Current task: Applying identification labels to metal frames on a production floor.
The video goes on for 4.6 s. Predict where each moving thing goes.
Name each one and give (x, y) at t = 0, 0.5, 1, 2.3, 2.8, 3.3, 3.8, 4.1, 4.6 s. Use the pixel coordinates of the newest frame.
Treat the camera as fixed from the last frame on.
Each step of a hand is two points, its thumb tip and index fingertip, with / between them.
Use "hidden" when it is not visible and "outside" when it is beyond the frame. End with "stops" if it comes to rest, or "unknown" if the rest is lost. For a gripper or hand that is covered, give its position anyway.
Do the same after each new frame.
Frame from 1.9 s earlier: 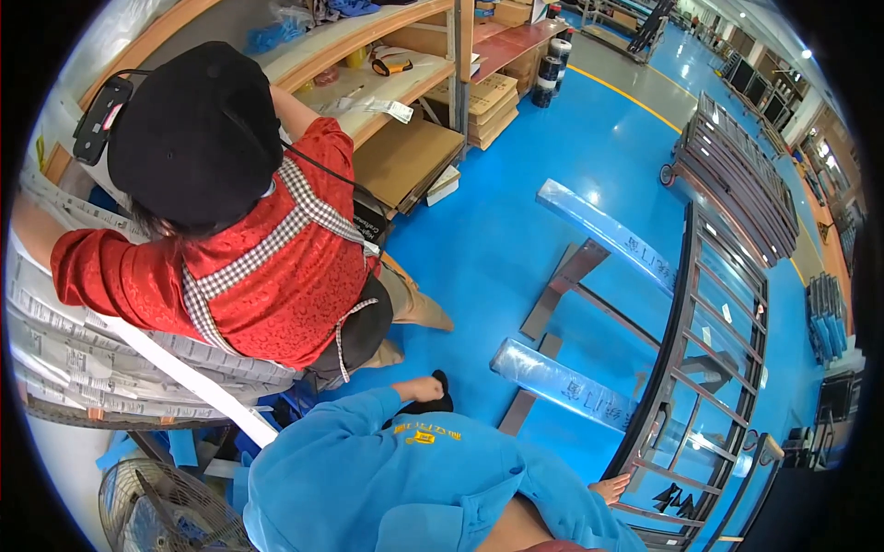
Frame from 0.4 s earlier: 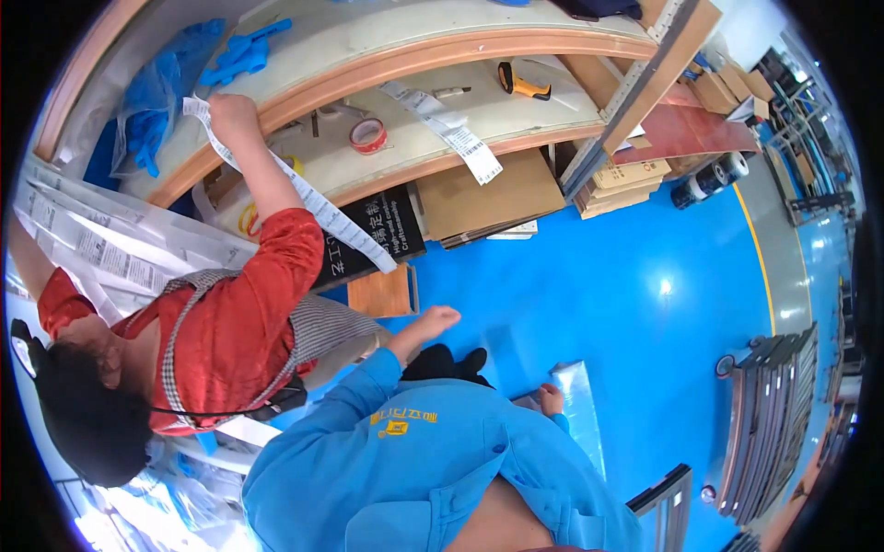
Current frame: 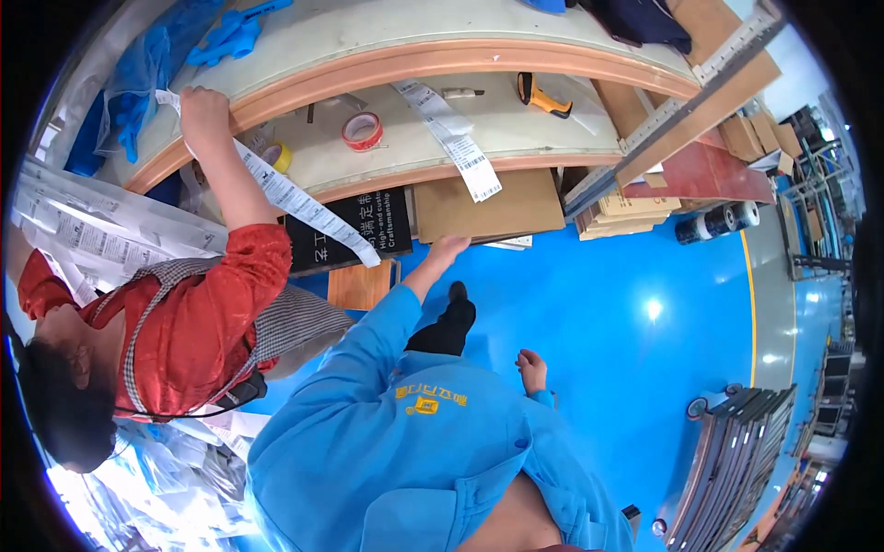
long barcode label strip: (453, 135) (466, 141) (475, 158) (431, 135) (438, 129) (440, 132) (440, 123) stops
short barcode label strip with blank tail: hidden (457, 122) (459, 144) (458, 165) (457, 166) (459, 160) (477, 149) stops
left hand: (468, 240)/(467, 241) (481, 192)/(482, 194) (502, 234)/(501, 232) (469, 228)/(468, 228) (459, 218)/(463, 223) (448, 214)/(457, 217) (448, 211)/(458, 210) stops
right hand: (519, 357)/(520, 351) (525, 215)/(524, 208) (454, 133)/(463, 121) (467, 170)/(464, 174) (466, 175)/(462, 177) (470, 172)/(465, 172) (484, 161)/(479, 161) stops

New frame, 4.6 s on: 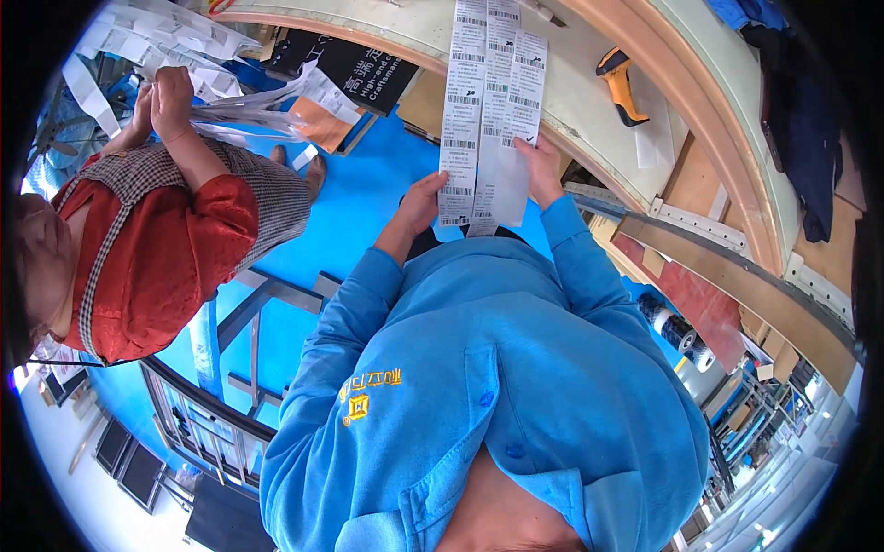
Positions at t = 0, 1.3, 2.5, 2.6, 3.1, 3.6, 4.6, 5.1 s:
long barcode label strip: (463, 108) (465, 95) (465, 90) (463, 90) (456, 88) (454, 88) (445, 87) (439, 91)
medium barcode label strip with blank tail: (495, 97) (523, 42) stops
short barcode label strip with blank tail: (521, 124) (532, 109) (553, 73) (555, 73) (560, 69) stops
left hand: (443, 175)/(458, 171) (447, 166)/(458, 158) (447, 160)/(455, 151) (448, 161)/(455, 153) (441, 162)/(449, 153) (438, 162)/(446, 151) (427, 162)/(434, 152) (420, 165)/(426, 153)
right hand: (518, 145)/(517, 134) (526, 133)/(525, 119) (549, 88)/(556, 80) (553, 88)/(560, 80) (559, 83)/(566, 76) (556, 85)/(568, 75) (553, 83)/(555, 61) (553, 81)/(555, 61)

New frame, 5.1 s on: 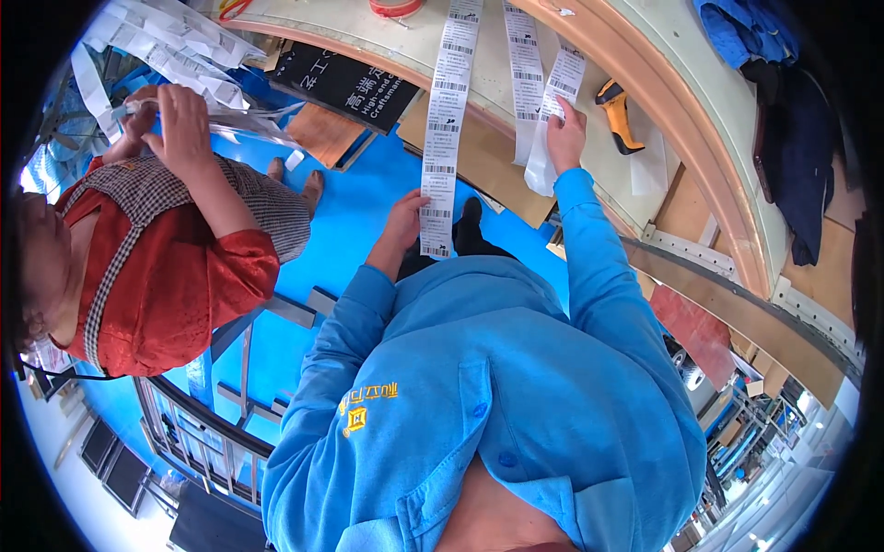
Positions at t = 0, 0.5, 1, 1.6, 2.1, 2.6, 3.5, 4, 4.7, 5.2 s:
right hand: (554, 119)/(556, 98) (554, 118)/(556, 98) (553, 116)/(555, 97) (554, 117)/(554, 98) (555, 117)/(556, 98) (555, 117)/(556, 98) (555, 121)/(564, 100) (559, 125)/(566, 102) (561, 125)/(569, 102) (561, 127)/(576, 103)

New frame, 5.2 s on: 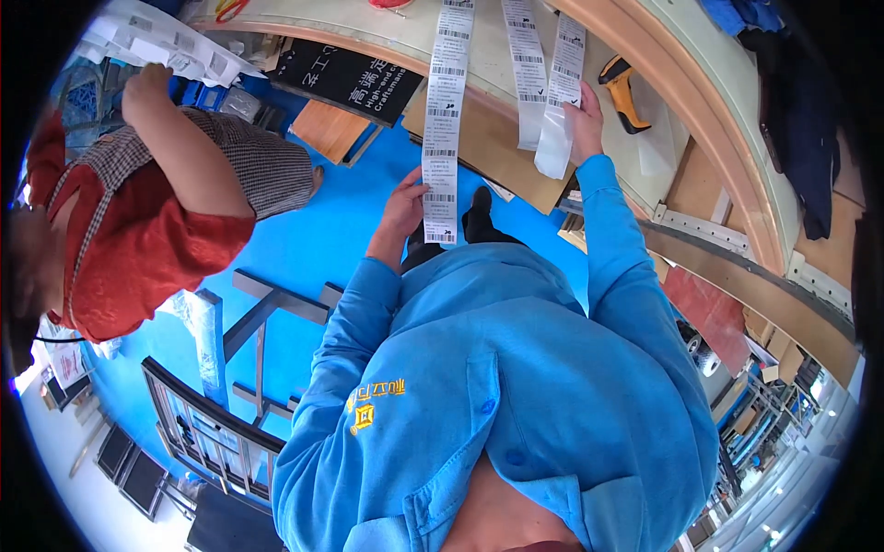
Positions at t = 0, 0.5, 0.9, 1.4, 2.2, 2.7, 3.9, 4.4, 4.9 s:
right hand: (566, 109)/(579, 85) (572, 107)/(584, 85) (576, 108)/(582, 90) (496, 160)/(494, 150) (484, 163)/(485, 153) (521, 158)/(533, 141) (502, 153)/(513, 149) (518, 145)/(533, 142) (517, 145)/(526, 137)

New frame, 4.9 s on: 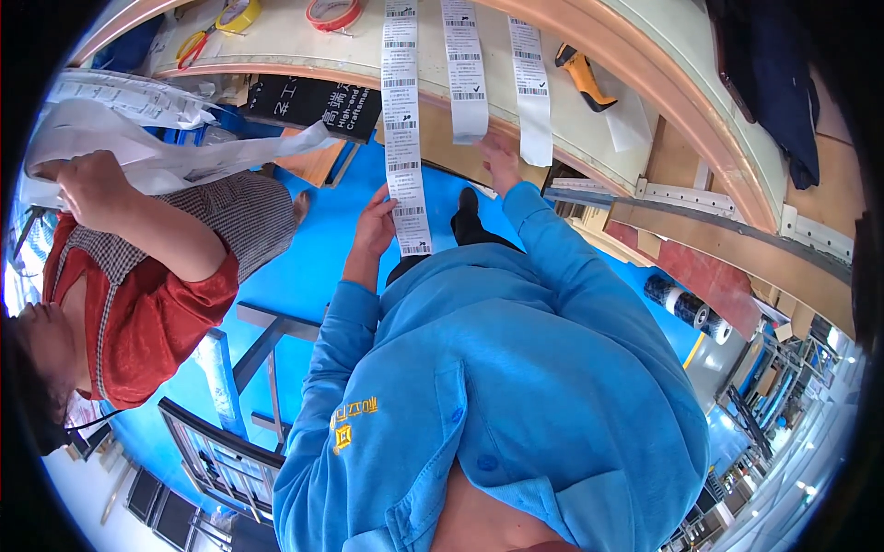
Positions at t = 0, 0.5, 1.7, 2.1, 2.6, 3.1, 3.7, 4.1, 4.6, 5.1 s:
medium barcode label strip with blank tail: (466, 65) (466, 65) (445, 104) (441, 105) stops
right hand: (479, 144)/(488, 134) (475, 148)/(483, 134) (453, 165)/(451, 167) (470, 152)/(475, 150) (541, 124)/(566, 123) (536, 122)/(559, 124) (535, 124)/(552, 130) stops

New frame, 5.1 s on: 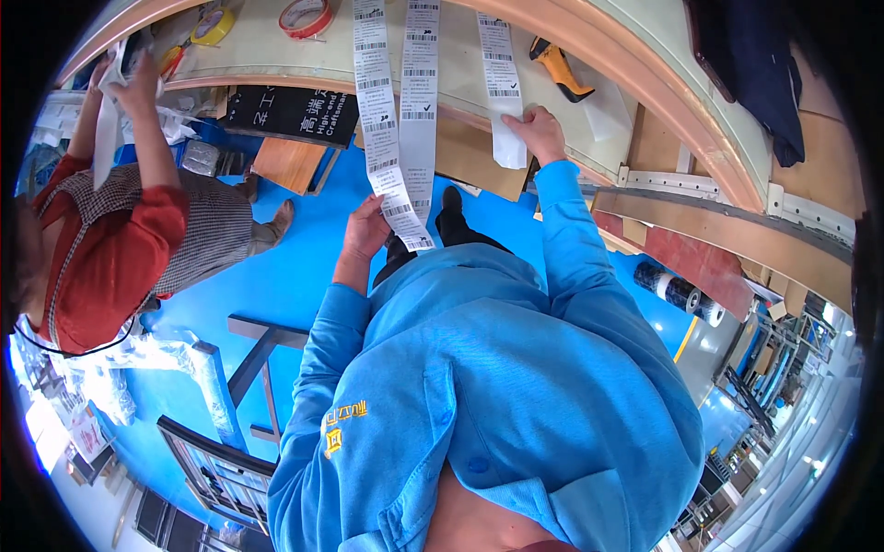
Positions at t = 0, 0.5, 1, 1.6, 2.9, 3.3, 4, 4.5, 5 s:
short barcode label strip with blank tail: (503, 90) (504, 89) (503, 89) (503, 90) (442, 129) stops
right hand: (506, 119)/(527, 128) (506, 119)/(526, 128) (506, 121)/(526, 127) (501, 103)/(522, 107) (434, 157)/(430, 151) stops

